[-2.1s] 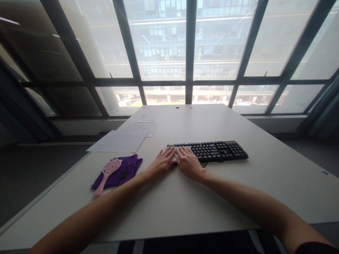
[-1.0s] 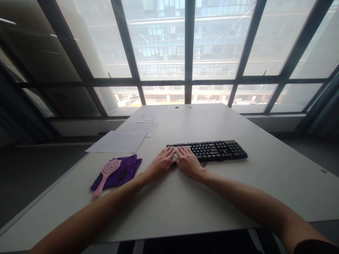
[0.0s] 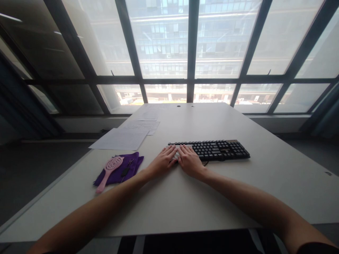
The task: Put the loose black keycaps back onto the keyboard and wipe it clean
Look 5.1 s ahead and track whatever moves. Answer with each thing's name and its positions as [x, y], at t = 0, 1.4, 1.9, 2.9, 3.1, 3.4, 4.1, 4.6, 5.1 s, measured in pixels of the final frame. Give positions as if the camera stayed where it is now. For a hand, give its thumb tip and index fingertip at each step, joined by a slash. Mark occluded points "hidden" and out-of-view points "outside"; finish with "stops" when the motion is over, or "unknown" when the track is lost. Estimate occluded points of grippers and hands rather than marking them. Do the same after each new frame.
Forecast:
left hand: [176, 159]/[178, 149] [173, 160]/[178, 151] [172, 160]/[177, 151] [175, 159]/[180, 151] [175, 159]/[182, 152] [176, 159]/[181, 151] [176, 160]/[182, 155] [176, 158]/[179, 157] [170, 152]/[173, 150]

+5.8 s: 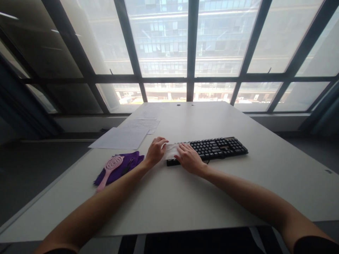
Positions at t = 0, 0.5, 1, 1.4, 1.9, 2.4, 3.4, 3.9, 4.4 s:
left hand: [166, 144]/[170, 143] [178, 157]/[179, 146] [179, 160]/[178, 146] [179, 159]/[179, 146] [180, 160]/[180, 147] [179, 160]/[181, 149] [176, 159]/[181, 151] [174, 161]/[183, 151] [173, 160]/[182, 151]

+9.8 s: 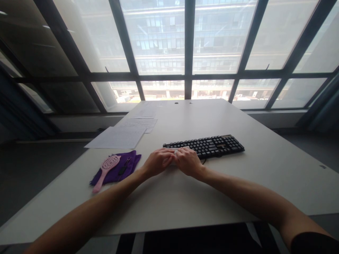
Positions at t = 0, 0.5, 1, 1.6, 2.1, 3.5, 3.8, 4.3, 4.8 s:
white cleaning wipe: [175, 155] [175, 155] [174, 154] [173, 156] [175, 147] stops
left hand: [174, 157]/[177, 158] [173, 158]/[178, 155] [172, 156]/[177, 154] [168, 152]/[170, 153] [171, 150]/[171, 141] [176, 160]/[177, 145] stops
right hand: [172, 156]/[176, 157] [176, 157]/[175, 155] [175, 155]/[175, 154] [175, 152]/[177, 154] [176, 150]/[178, 140] [172, 153]/[175, 145] stops

